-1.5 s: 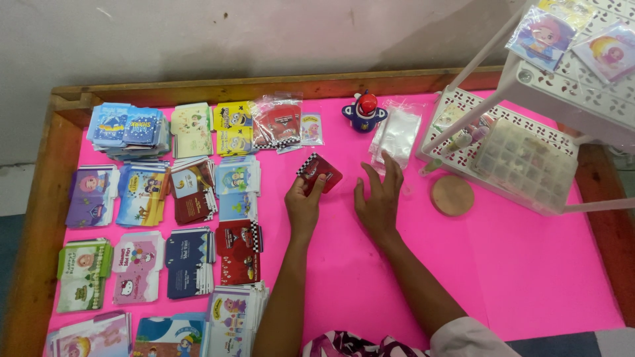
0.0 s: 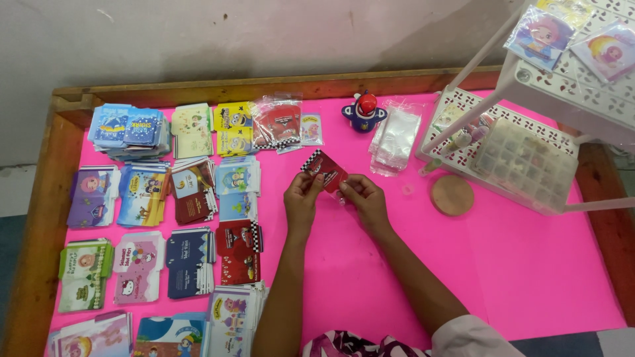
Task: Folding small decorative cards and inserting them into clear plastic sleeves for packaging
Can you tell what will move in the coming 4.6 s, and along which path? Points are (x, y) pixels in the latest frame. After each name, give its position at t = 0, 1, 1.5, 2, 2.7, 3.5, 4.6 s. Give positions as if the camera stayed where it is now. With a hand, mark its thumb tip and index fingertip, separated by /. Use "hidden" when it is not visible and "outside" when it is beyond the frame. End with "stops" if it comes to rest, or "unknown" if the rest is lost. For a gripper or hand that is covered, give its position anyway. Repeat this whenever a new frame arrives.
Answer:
red Cars card with checkered edge: (324, 173) (336, 188) (333, 180) (330, 199) (328, 203) (325, 179) (341, 166)
clear plastic sleeve: (335, 188) (358, 182) (333, 173) (330, 197) (328, 201) (326, 181) (341, 170)
left hand: (321, 177)/(319, 177) (334, 184)/(329, 177) (328, 179)/(318, 172) (336, 183)/(330, 180) (330, 181)/(328, 180) (325, 175)/(315, 163) (328, 184)/(326, 182)
right hand: (342, 188)/(342, 181) (373, 168)/(368, 161) (344, 185)/(345, 178) (340, 195)/(339, 190) (339, 196)/(337, 194) (340, 191)/(340, 187) (352, 177)/(353, 173)

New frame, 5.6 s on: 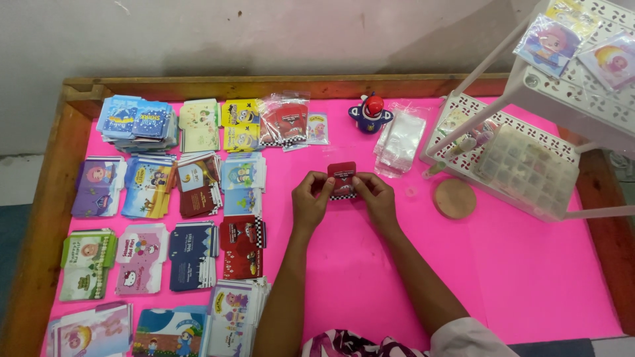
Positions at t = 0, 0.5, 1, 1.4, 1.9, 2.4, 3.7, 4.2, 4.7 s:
red Cars card with checkered edge: (341, 181) (347, 175) (348, 166) (321, 131) (291, 123) stops
clear plastic sleeve: (341, 177) (347, 175) (348, 167) (320, 126) (291, 117) stops
red Cars card with white back: (242, 247) (242, 247) (242, 247) (242, 247) (242, 247) (242, 247) (242, 247) (242, 247) (258, 254)
left hand: (331, 180)/(329, 182) (336, 181)/(331, 181) (322, 176)/(321, 176) (305, 171)/(308, 168) (297, 170)/(300, 165) (295, 168)/(299, 164) (300, 203)/(300, 193) (246, 234)/(242, 219) (239, 233)/(240, 226)
right hand: (352, 180)/(351, 178) (358, 175)/(355, 174) (357, 177)/(357, 175) (332, 140)/(334, 136) (296, 128)/(303, 128) (285, 147)/(285, 132) (291, 222)/(291, 215) (270, 238)/(280, 232) (271, 235)/(277, 229)

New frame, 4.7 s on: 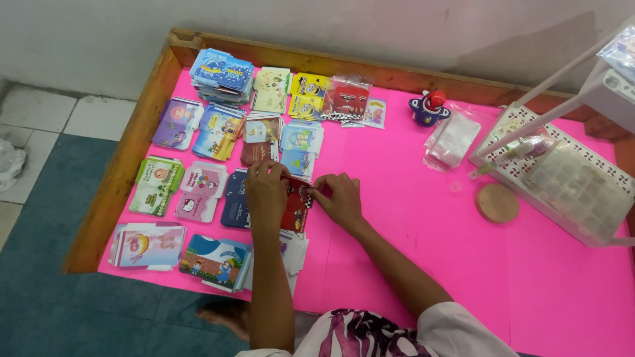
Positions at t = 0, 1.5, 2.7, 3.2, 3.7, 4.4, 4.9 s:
red Cars card with white back: (297, 203) (386, 150) (391, 155) (392, 143) stops
left hand: (284, 181)/(287, 174) (383, 166)/(380, 157) (381, 169)/(377, 165) (381, 154)/(383, 143) (383, 151)/(383, 138) (378, 157)/(382, 140) (377, 158)/(381, 139)
right hand: (310, 192)/(316, 188) (414, 181)/(403, 169) (391, 172)/(392, 167) (392, 157)/(393, 154) (390, 156)/(393, 148) (393, 157)/(394, 147) (385, 158)/(396, 147)

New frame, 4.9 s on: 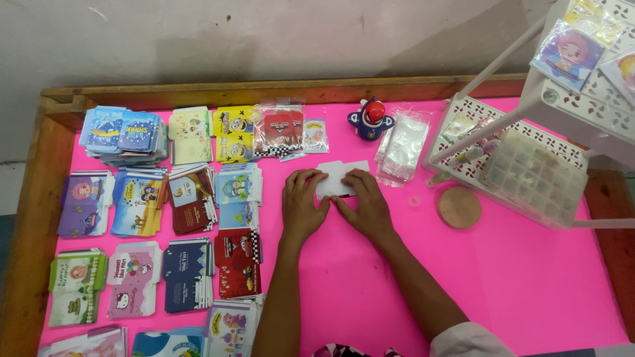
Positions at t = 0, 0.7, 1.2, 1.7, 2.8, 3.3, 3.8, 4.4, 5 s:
left hand: (327, 199)/(327, 177) (324, 201)/(326, 172) (332, 203)/(335, 185) (338, 199)/(344, 187) (336, 199)/(346, 186) (336, 199)/(343, 178) (339, 192)/(338, 177) (336, 191)/(338, 189) (339, 210)/(334, 207)
right hand: (335, 198)/(344, 183) (345, 193)/(357, 173) (347, 189)/(356, 179) (352, 183)/(355, 180) (350, 202)/(359, 179) (353, 206)/(359, 180) (352, 215)/(351, 194) (355, 207)/(353, 201) (354, 205)/(357, 197)

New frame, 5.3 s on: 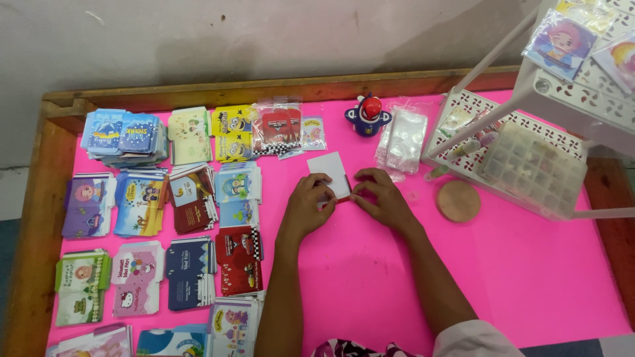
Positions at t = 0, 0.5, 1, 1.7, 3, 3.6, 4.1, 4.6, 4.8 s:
left hand: (334, 203)/(331, 201) (332, 203)/(337, 195) (339, 207)/(349, 187) (339, 201)/(349, 185) (337, 206)/(348, 181) stops
right hand: (353, 198)/(355, 193) (355, 196)/(355, 191) (354, 185)/(359, 183) (349, 193)/(360, 189) (345, 195)/(363, 183) (341, 201)/(360, 182) (349, 192)/(363, 180) (355, 185)/(367, 181) (343, 200)/(361, 181)

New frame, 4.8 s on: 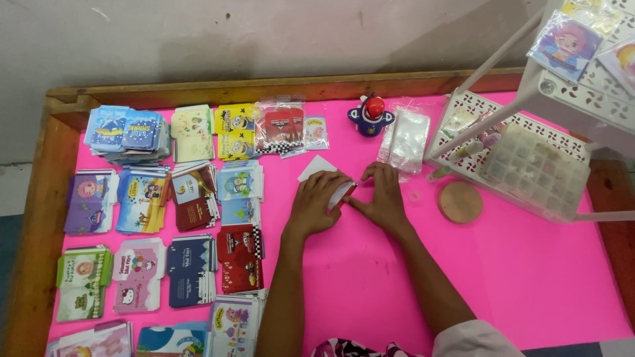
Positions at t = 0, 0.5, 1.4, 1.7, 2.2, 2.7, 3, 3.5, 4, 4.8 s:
red Cars card with white back: (326, 180) (327, 179) (326, 180) (331, 180) (335, 181) (336, 185) (337, 191) (337, 196) stops
left hand: (336, 210)/(349, 179) (337, 210)/(349, 179) (336, 211)/(349, 181) (332, 209)/(346, 173) (320, 181)/(312, 159) (329, 187)/(323, 163) (332, 183)/(324, 161) (340, 189)/(337, 188) (332, 189)/(337, 181) (323, 189)/(333, 180)
right hand: (345, 199)/(363, 181) (346, 197)/(366, 177) (360, 183)/(367, 179) (355, 188)/(356, 183) (349, 199)/(358, 197) (343, 205)/(352, 167) (342, 207)/(352, 161) (346, 204)/(349, 172) (348, 200)/(349, 181) (351, 192)/(350, 186)

